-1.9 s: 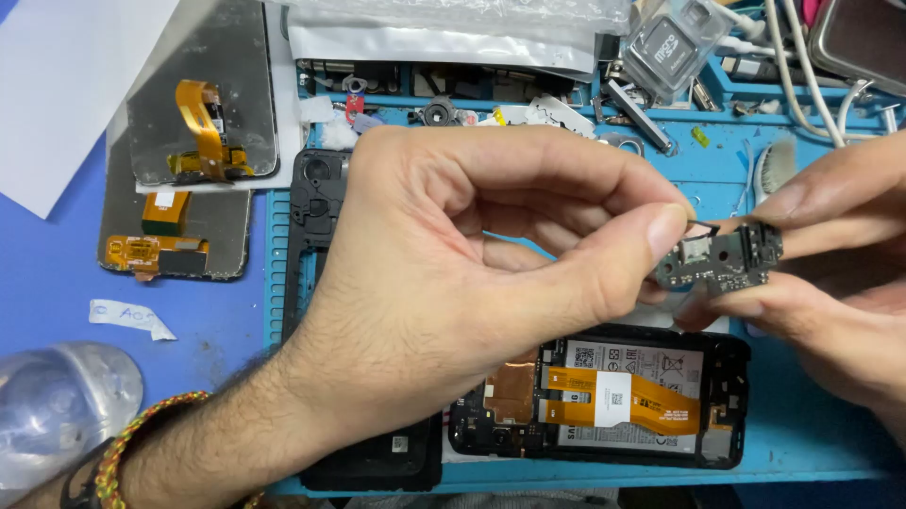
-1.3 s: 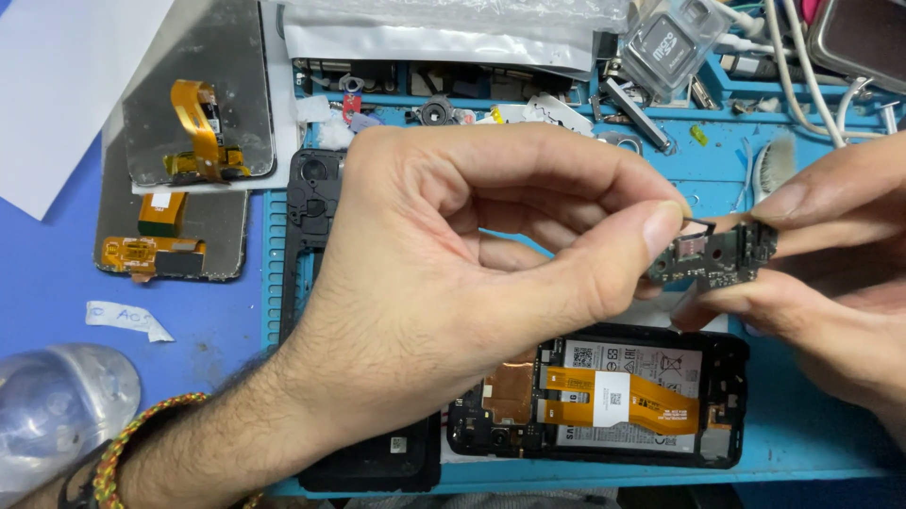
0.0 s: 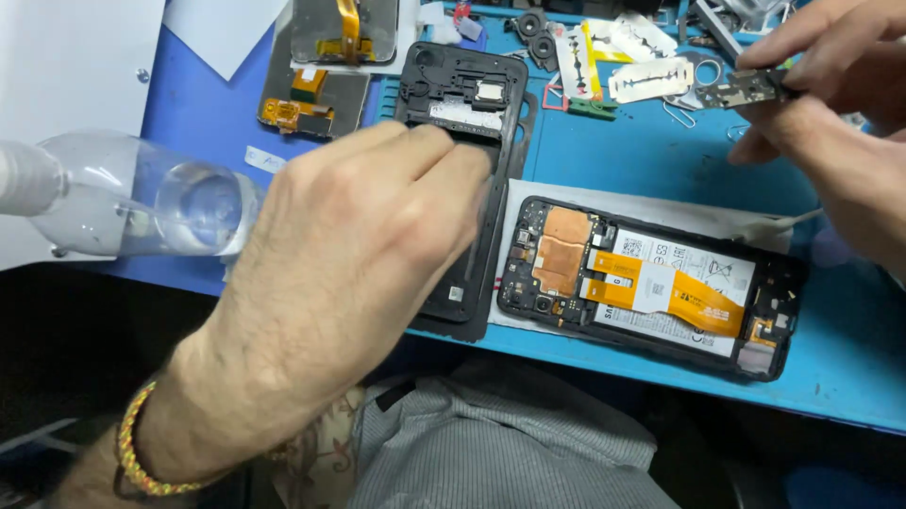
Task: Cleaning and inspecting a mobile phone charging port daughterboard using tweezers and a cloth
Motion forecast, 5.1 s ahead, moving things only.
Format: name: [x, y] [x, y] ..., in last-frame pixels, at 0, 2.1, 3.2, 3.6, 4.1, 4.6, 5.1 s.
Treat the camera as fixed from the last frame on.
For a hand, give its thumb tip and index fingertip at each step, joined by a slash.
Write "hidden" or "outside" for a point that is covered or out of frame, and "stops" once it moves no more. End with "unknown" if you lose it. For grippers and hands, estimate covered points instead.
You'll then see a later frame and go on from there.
small black charging port daughterboard: [746, 89] [741, 116] [745, 96] [760, 122] [733, 116] [774, 109] [779, 119]
left hand: [445, 196]/[440, 218] [718, 67]/[734, 34] [689, 47]/[706, 12] [681, 88]/[700, 52] [681, 59]/[698, 15] [690, 73]/[716, 27] [690, 74]/[715, 29]
right hand: [749, 96]/[767, 73] [745, 200]/[791, 94] [782, 174]/[737, 161] [768, 198]/[751, 168] [784, 172]/[806, 120] [862, 167]/[867, 124] [878, 162]/[868, 132]

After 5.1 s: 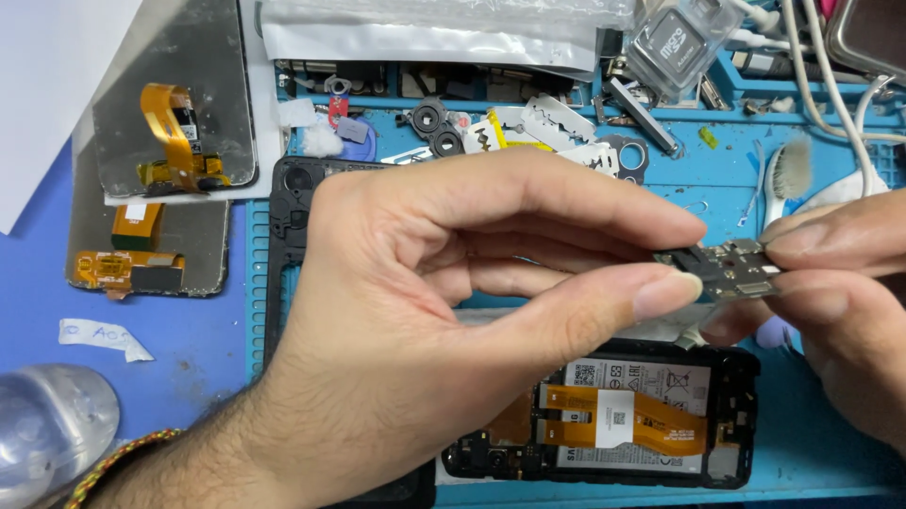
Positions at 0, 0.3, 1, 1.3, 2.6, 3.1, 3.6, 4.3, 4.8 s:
small black charging port daughterboard: [718, 270] [718, 269] [738, 271] [764, 287] [723, 320] [699, 252] [697, 280] [714, 294] [711, 292]
left hand: [625, 289]/[648, 239] [628, 298]/[646, 241] [616, 307]/[638, 251] [614, 317]/[635, 263] [659, 339]/[701, 280] [624, 344]/[665, 275] [628, 336]/[674, 269] [609, 342]/[642, 274] [607, 344]/[640, 277]
right hand: [811, 283]/[791, 234] [810, 280]/[804, 234] [779, 277]/[785, 269] [773, 295]/[736, 351] unknown

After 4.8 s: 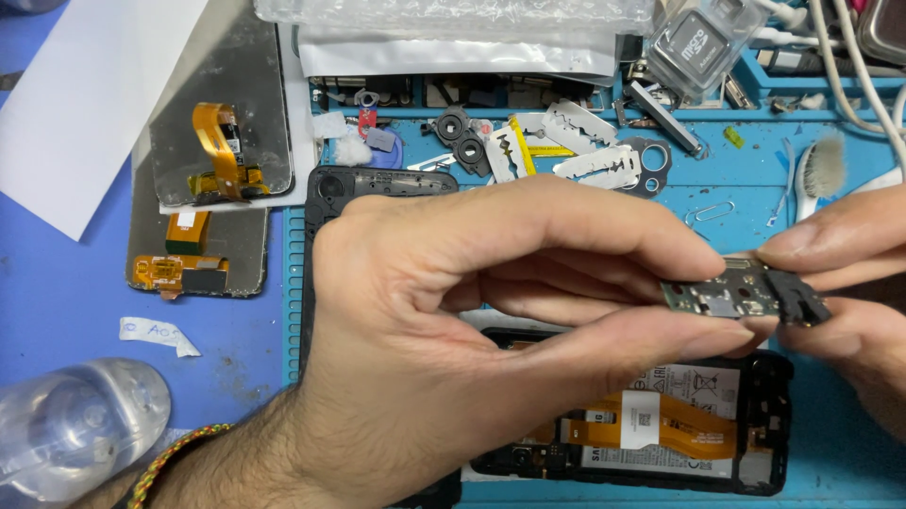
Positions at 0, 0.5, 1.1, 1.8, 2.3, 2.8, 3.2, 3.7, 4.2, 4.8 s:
small black charging port daughterboard: [743, 293] [747, 296] [751, 303] [749, 301] [746, 300] [748, 299] [747, 301] [749, 300] [757, 302] [702, 343]
left hand: [636, 342]/[669, 275] [634, 344]/[671, 272] [637, 331]/[674, 256] [635, 335]/[676, 257] [640, 335]/[682, 251] [625, 352]/[664, 272] [633, 336]/[677, 248] [627, 352]/[671, 266] [635, 359]/[681, 267] [659, 322]/[707, 219]
right hand: [798, 318]/[793, 243] [797, 327]/[813, 233] [792, 327]/[823, 238] [818, 328]/[844, 248] [798, 326]/[829, 238] [791, 327]/[828, 235] [802, 328]/[825, 237] [807, 327]/[808, 243] [838, 322]/[798, 262] [698, 418]/[721, 346]

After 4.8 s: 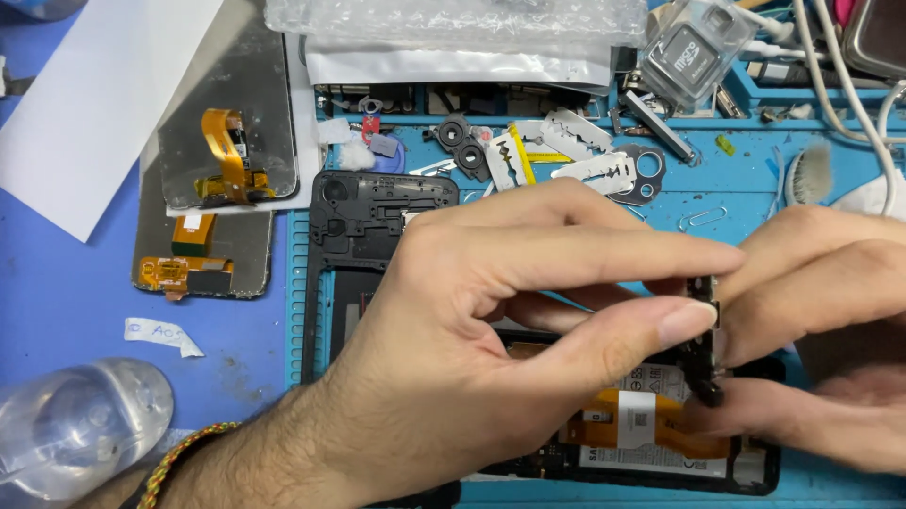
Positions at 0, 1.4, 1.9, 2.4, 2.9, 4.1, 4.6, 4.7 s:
small black charging port daughterboard: [704, 339] [730, 321] [727, 313] [709, 255] [651, 251] [700, 241] [700, 254] [700, 256]
left hand: [662, 318]/[709, 219] [646, 353]/[689, 252] [668, 341]/[715, 236] [650, 296]/[723, 215] [624, 256]/[690, 165] [670, 302]/[699, 160] [670, 302]/[708, 184] [668, 302]/[706, 185]
right hand: [699, 414]/[721, 343] [719, 390]/[710, 341] [705, 372]/[698, 338] [700, 305]/[702, 255] [691, 306]/[718, 262] [723, 308]/[743, 264] [715, 316]/[739, 271] [714, 318]/[738, 273]

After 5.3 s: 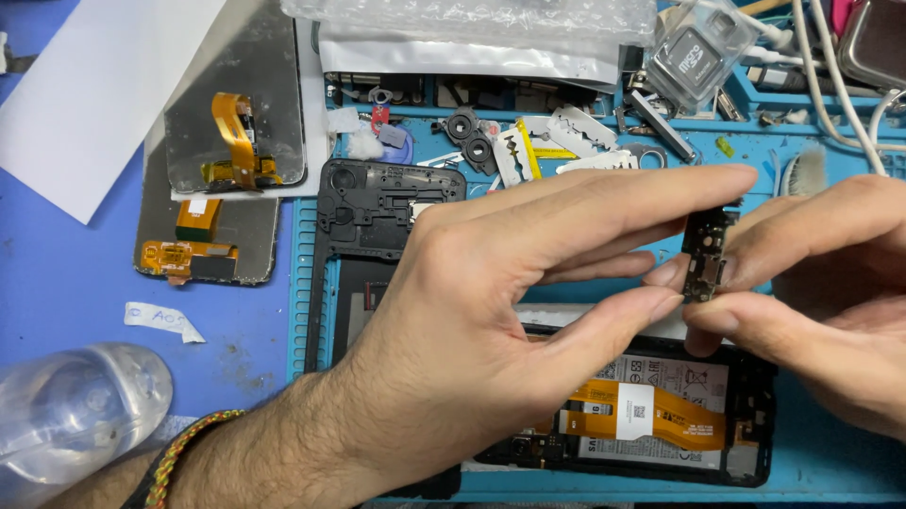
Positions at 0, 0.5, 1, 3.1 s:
opened phone with battery and orange flex cables: [624, 406] [624, 406] [624, 406] [603, 465]
left hand: [665, 287]/[720, 182] [667, 285]/[716, 183] [665, 278]/[707, 179] [526, 219]/[559, 260]
right hand: [710, 316]/[741, 270] [713, 313]/[747, 266] [709, 305]/[741, 259] [618, 500]/[617, 432]

